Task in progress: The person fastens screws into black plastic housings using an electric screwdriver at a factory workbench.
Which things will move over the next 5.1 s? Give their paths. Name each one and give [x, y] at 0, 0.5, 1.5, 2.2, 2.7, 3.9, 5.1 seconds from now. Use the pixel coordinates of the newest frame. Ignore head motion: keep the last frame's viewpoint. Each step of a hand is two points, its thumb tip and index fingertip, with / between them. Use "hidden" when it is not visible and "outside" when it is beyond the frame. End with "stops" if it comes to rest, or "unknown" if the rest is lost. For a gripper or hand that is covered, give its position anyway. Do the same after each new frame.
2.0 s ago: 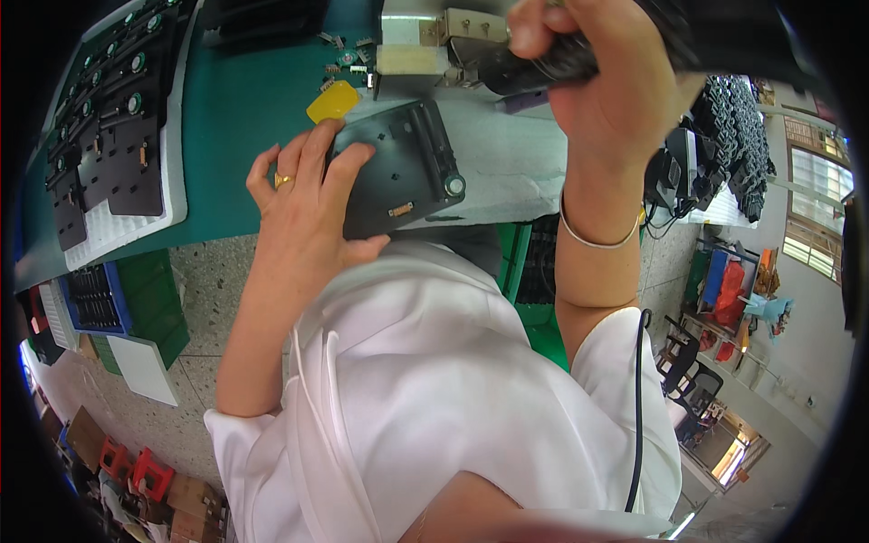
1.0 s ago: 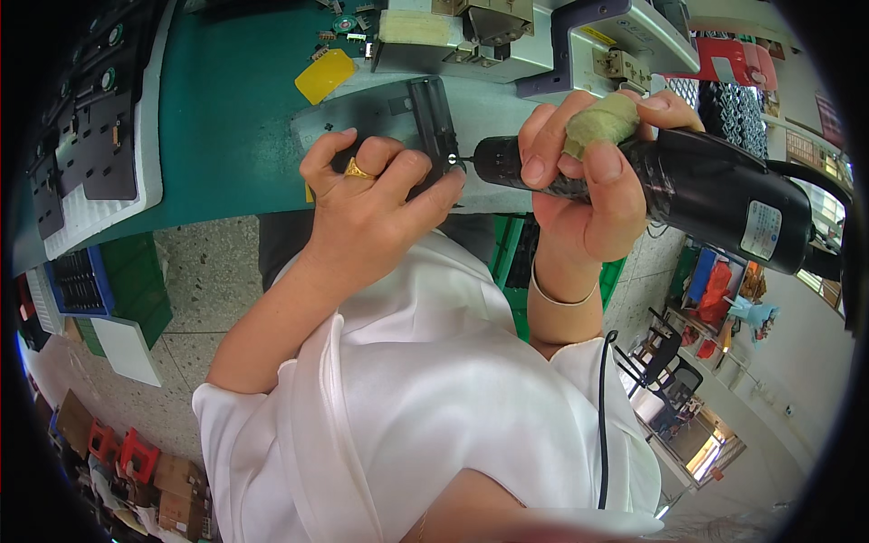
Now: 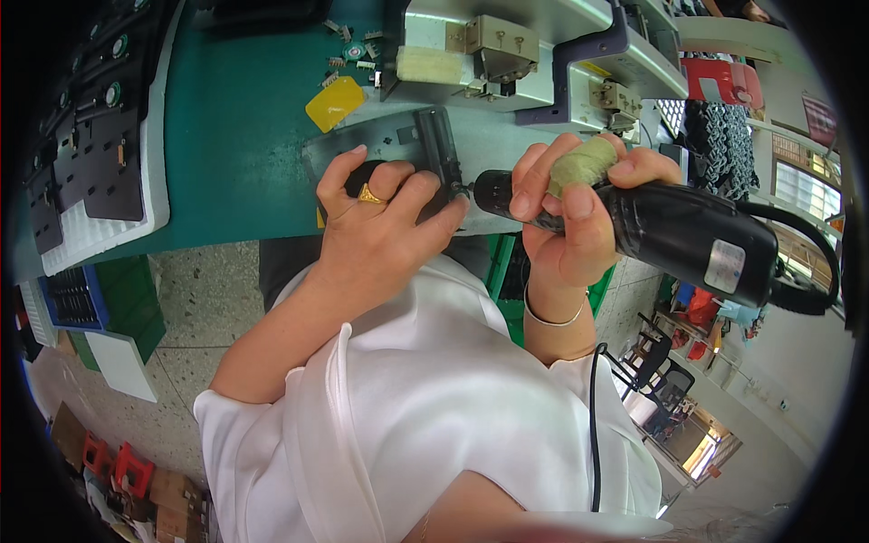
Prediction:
black electric screwdriver: [645, 224] [717, 165] [722, 185] [650, 256] [637, 257] [743, 221] [738, 218]
black plastic housing: [387, 163] [391, 161] [405, 165] [394, 167] [394, 162] [404, 173] [406, 171]
left hand: [432, 221]/[450, 212] [446, 211]/[459, 205] [437, 203]/[458, 198] [435, 201]/[455, 198] [436, 203]/[458, 198] [435, 229]/[451, 202] [431, 225]/[450, 201]
right hand: [572, 193]/[623, 155] [710, 129]/[754, 93] [692, 139]/[724, 91] [589, 227]/[639, 170] [574, 242]/[630, 203] [722, 173]/[762, 167] [725, 185]/[758, 174]

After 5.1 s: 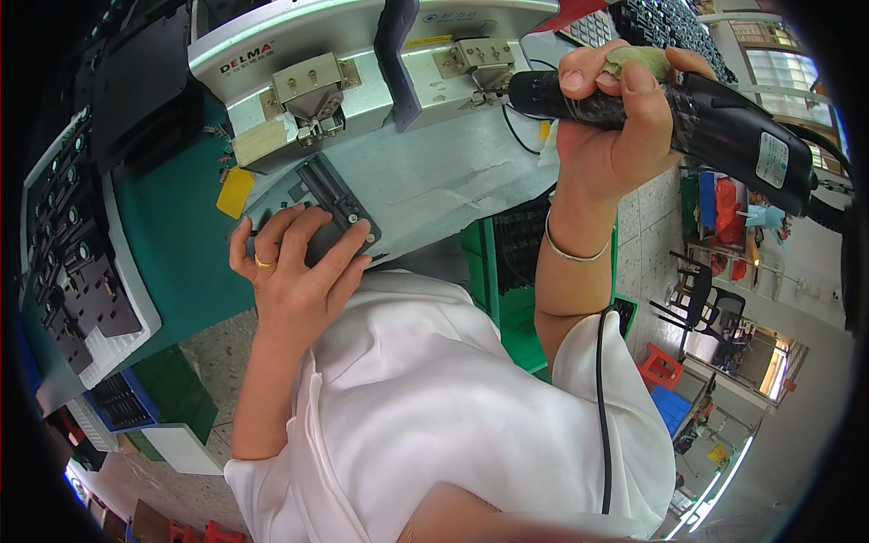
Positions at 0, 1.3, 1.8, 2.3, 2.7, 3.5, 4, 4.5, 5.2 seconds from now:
black electric screwdriver: [676, 117] [608, 205] [572, 262] [520, 311] [473, 343] [468, 331] [424, 268] [424, 237] [405, 240]
black plastic housing: [315, 221] [292, 233] [287, 230] [288, 230] [290, 229] [290, 228] [298, 225] stops
left hand: [361, 259]/[362, 233] [395, 222]/[392, 205] [375, 248]/[365, 228] [371, 253]/[365, 236] [358, 257]/[355, 243] [361, 263]/[359, 245] [338, 279]/[323, 257] unknown
right hand: [637, 83]/[677, 48] [641, 193]/[665, 104] [642, 264]/[676, 149] [578, 324]/[605, 229] [497, 344]/[493, 287] [522, 341]/[509, 284] [358, 269]/[361, 163] [328, 255]/[338, 173] [346, 245]/[348, 174]

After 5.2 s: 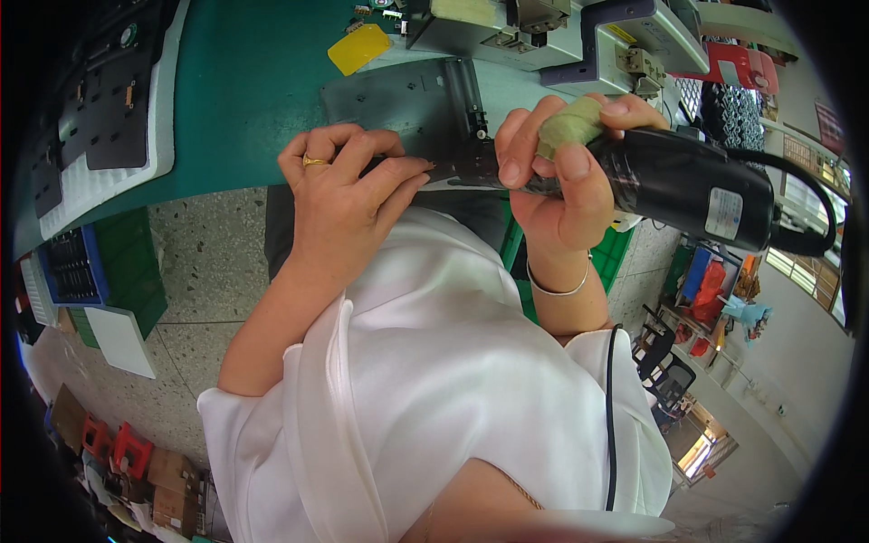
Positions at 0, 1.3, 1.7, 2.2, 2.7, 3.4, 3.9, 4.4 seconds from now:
black electric screwdriver: [631, 174] [668, 192] [662, 194] [655, 189] [648, 193] [657, 203] [661, 203] [674, 218]
black plastic housing: [406, 119] [427, 120] [428, 126] [407, 118] stops
left hand: [412, 182]/[417, 167] [407, 148]/[408, 142] [377, 107]/[386, 103] [409, 178]/[412, 167] [411, 187]/[413, 159] [442, 187]/[448, 155] [441, 185]/[444, 162] [447, 183]/[448, 166]
right hand: [558, 149]/[601, 93] [633, 167]/[675, 128] [635, 163]/[665, 132] [616, 164]/[654, 118] [580, 153]/[637, 119] [617, 166]/[666, 135] [625, 172]/[673, 136] [647, 193]/[697, 139]

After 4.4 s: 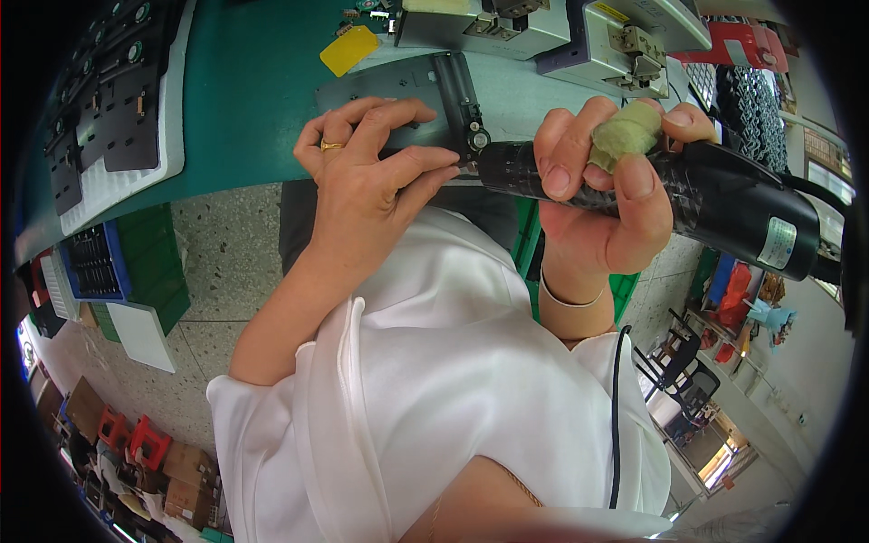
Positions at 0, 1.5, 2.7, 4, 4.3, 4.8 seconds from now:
black electric screwdriver: [665, 193] [613, 202] [698, 205] [598, 166] [543, 167] [552, 195]
left hand: [443, 177]/[443, 161] [411, 183]/[404, 163] [466, 185]/[477, 149] [408, 187]/[400, 152] [408, 186]/[402, 156] [407, 181]/[405, 164]
right hand: [633, 167]/[682, 100] [469, 155]/[533, 107] [729, 202]/[763, 148] [490, 138]/[587, 57] [459, 158]/[534, 50] [508, 192]/[568, 54]

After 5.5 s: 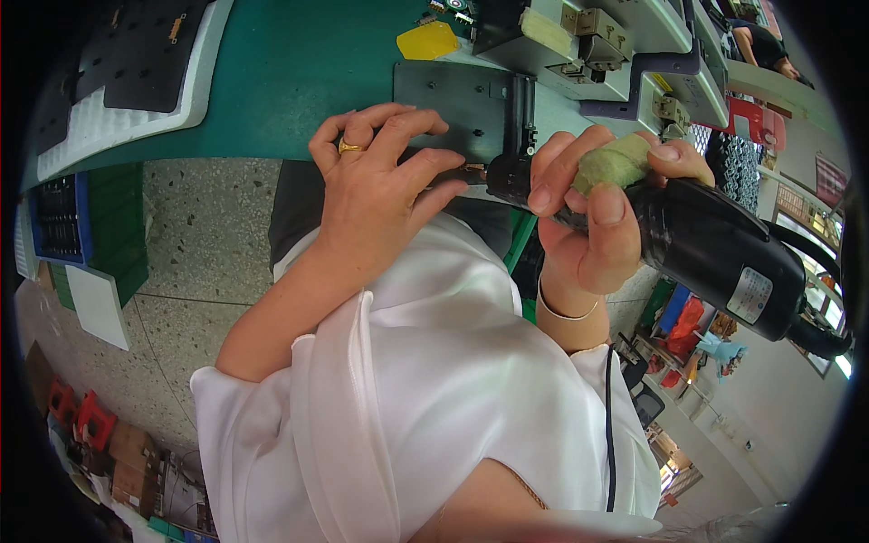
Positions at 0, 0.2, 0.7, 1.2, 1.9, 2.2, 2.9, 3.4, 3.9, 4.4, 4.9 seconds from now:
black electric screwdriver: [659, 233] [648, 232] [634, 253] [632, 236] [706, 234] [696, 230] [686, 223] [677, 217] [689, 220] [759, 186] [755, 161]
black plastic housing: [462, 119] [460, 123] [460, 118] [462, 128] hidden hidden outside outside outside stops
small brown circuit board: [475, 168] [475, 168] hidden hidden hidden hidden outside outside outside hidden hidden
left hand: [450, 191]/[449, 170] [448, 193]/[451, 168] [437, 191]/[445, 119] [424, 194]/[444, 104] unknown
right hand: [603, 197]/[674, 135] [589, 196]/[663, 140] [534, 208]/[609, 177] [533, 198]/[625, 149] [689, 215]/[709, 179] [672, 206]/[697, 179] [659, 195]/[686, 171] [645, 188]/[679, 166] [678, 197]/[698, 167] [773, 172]/[798, 143] [754, 117]/[776, 104]

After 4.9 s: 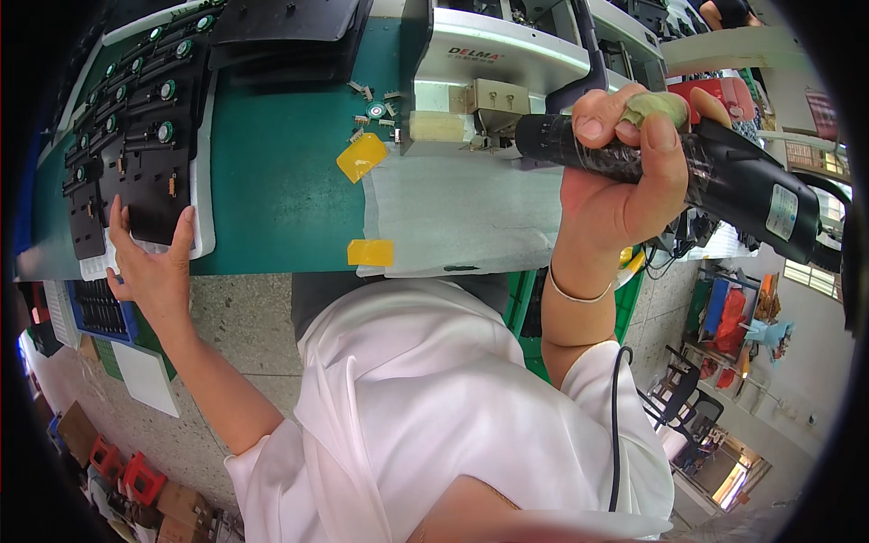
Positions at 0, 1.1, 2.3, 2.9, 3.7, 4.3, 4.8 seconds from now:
black electric screwdriver: [679, 166] [663, 242] [622, 242] [626, 216] [666, 154] [633, 272] [622, 270]
black plastic housing: [153, 183] [419, 230] [414, 214] stops
left hand: [186, 210]/[122, 197] [387, 288]/[375, 214] [450, 265]/[473, 247] [445, 268]/[467, 254] [452, 267]/[472, 249] [442, 257]/[470, 240] [441, 259]/[467, 242]
right hand: [655, 119]/[695, 80] [672, 236]/[712, 173] [583, 227]/[622, 167] [569, 203]/[610, 145] [618, 101]/[663, 46] [597, 263]/[638, 199] [574, 256]/[616, 197]

